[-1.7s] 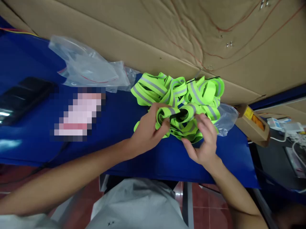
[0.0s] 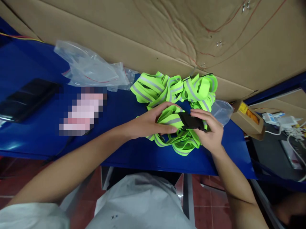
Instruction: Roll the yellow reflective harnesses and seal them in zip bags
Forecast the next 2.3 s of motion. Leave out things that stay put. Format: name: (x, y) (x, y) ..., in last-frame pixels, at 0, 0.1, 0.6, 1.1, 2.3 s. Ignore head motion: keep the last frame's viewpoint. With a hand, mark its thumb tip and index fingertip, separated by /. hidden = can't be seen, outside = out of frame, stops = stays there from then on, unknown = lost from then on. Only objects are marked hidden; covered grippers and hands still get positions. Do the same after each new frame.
yellow reflective harness with black buckle: (179, 128) (182, 130) (180, 125) (179, 150) (162, 139)
left hand: (180, 132)/(181, 111) (175, 134)/(180, 113) (183, 126)/(183, 115) (191, 124)/(207, 99) (187, 103)/(188, 95)
right hand: (191, 126)/(189, 116) (201, 122)/(200, 115) (261, 91)/(259, 82) (217, 112)/(227, 123) (196, 100)/(189, 83)

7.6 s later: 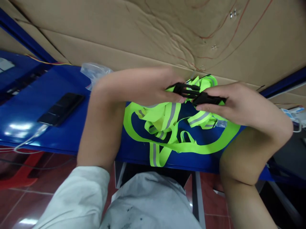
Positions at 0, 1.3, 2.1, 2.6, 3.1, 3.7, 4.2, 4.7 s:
yellow reflective harness with black buckle: (177, 121) (177, 119) (182, 105) (186, 102) (195, 105) (199, 101) (193, 87) (188, 89)
left hand: (184, 101)/(180, 103) (182, 98)/(193, 77) (207, 82)/(211, 61) (227, 52)/(206, 67) (228, 7)/(211, 55) unknown
right hand: (195, 109)/(197, 109) (186, 97)/(192, 91) (210, 64)/(215, 63) (272, 85)/(211, 48) unknown

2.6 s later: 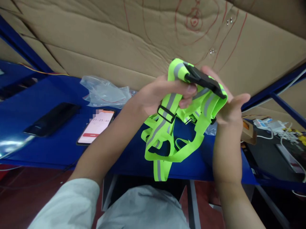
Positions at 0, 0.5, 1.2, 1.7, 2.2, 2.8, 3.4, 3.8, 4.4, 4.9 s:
yellow reflective harness with black buckle: (182, 114) (189, 118) (191, 115) (187, 104) (183, 105) (182, 109) (196, 109) (196, 110) (192, 105) (204, 90)
left hand: (207, 88)/(195, 92) (205, 65)/(198, 86) (213, 63)/(219, 83) (195, 45)/(214, 63) (210, 70)/(208, 64) (200, 87)/(196, 73) (211, 115)/(214, 107) (213, 106)/(222, 110) (201, 100)/(206, 94) (205, 114)/(205, 84)

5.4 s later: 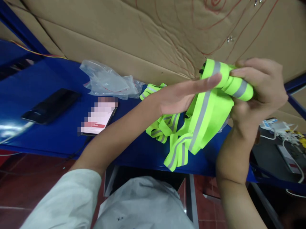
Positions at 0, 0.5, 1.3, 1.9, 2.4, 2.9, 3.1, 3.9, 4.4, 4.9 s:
yellow reflective harness with black buckle: (213, 102) (207, 101) (208, 90) (212, 90) (222, 90) (205, 91) (202, 95) (217, 84) (199, 65) (218, 69)
left hand: (228, 85)/(233, 93) (216, 107)/(217, 81) (207, 91)/(213, 81) (217, 105)/(215, 99) (213, 106)/(217, 103) (211, 80)/(217, 79) (199, 96)/(208, 70) (208, 93)/(211, 90) (199, 61)/(211, 57) (223, 83)/(221, 75)
right hand: (232, 88)/(231, 72) (218, 100)/(221, 76) (226, 101)/(228, 72) (209, 97)/(218, 72) (208, 94)/(228, 68) (198, 111)/(206, 70) (231, 91)/(243, 48) (209, 87)/(222, 61) (197, 95)/(192, 70) (218, 85)/(214, 61)

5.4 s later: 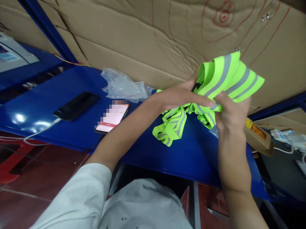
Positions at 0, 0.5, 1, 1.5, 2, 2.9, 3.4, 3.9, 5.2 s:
yellow reflective harness with black buckle: (226, 81) (234, 85) (212, 88) (195, 101) (192, 104) (199, 99) (205, 106) (210, 100) (209, 98)
clear plastic zip bag: (121, 84) (121, 84) (143, 89) (162, 93) (161, 92) (177, 105) (179, 112) (180, 110) hidden
left hand: (216, 106)/(223, 87) (201, 108)/(212, 87) unknown
right hand: (215, 92)/(220, 77) (218, 89)/(233, 76) (203, 90)/(209, 83) (190, 99)/(195, 95) (187, 106)/(193, 98) (200, 107)/(197, 87) (197, 112)/(201, 97) (205, 101)/(210, 92) (213, 103)/(213, 81)

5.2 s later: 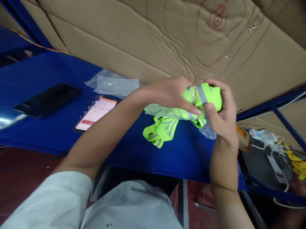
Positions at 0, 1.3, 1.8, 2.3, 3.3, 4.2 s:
yellow reflective harness with black buckle: (202, 99) (207, 104) (208, 111) (207, 113) (212, 98) hidden
clear plastic zip bag: hidden (179, 113) (182, 117) (184, 124) (189, 77) (193, 86)
right hand: (205, 104)/(206, 82) (211, 100)/(211, 90) (215, 98)/(213, 105) (225, 104)/(218, 108) (220, 95)/(213, 78) (190, 100)/(195, 99)

